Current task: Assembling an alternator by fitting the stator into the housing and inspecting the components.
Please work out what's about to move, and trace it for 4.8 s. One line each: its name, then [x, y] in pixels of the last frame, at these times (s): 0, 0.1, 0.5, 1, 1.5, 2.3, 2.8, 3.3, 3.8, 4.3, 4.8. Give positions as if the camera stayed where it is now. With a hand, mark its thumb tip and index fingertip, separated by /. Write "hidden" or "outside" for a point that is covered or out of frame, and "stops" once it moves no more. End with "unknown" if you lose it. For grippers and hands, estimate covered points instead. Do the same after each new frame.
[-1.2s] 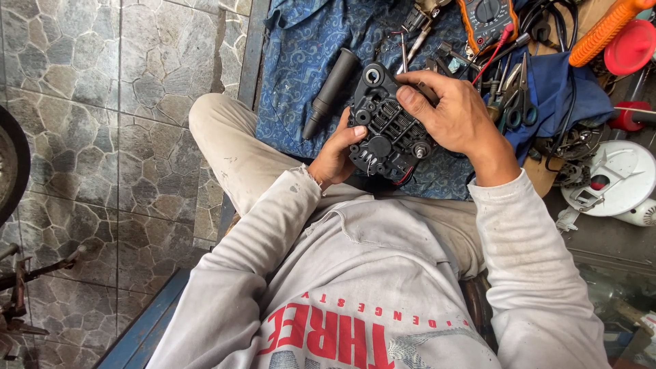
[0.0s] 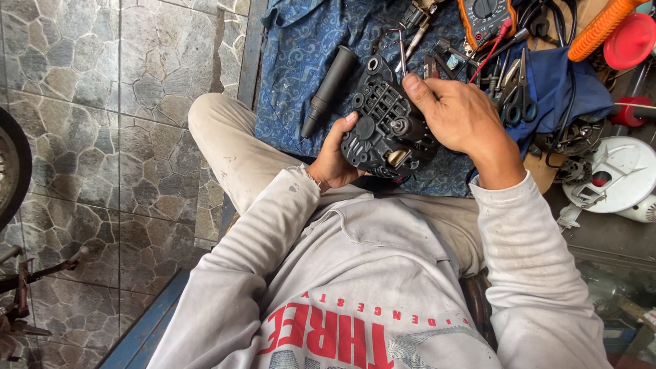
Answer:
left hand: [350, 114]/[381, 128] [349, 109]/[385, 127] [349, 108]/[392, 127] [351, 110]/[393, 132] [350, 112]/[391, 136] [346, 117]/[386, 129] [342, 114]/[381, 123] [342, 116]/[383, 131] [343, 111]/[389, 137] [346, 115]/[389, 135] [363, 131]/[351, 121]
right hand: [414, 75]/[415, 108] [413, 77]/[416, 110] [413, 73]/[422, 118] [412, 75]/[428, 127] [409, 81]/[427, 127] [410, 88]/[414, 106] [400, 96]/[405, 98] [403, 95]/[408, 104] [412, 89]/[421, 117] [429, 88]/[419, 111] [423, 122]/[410, 105]

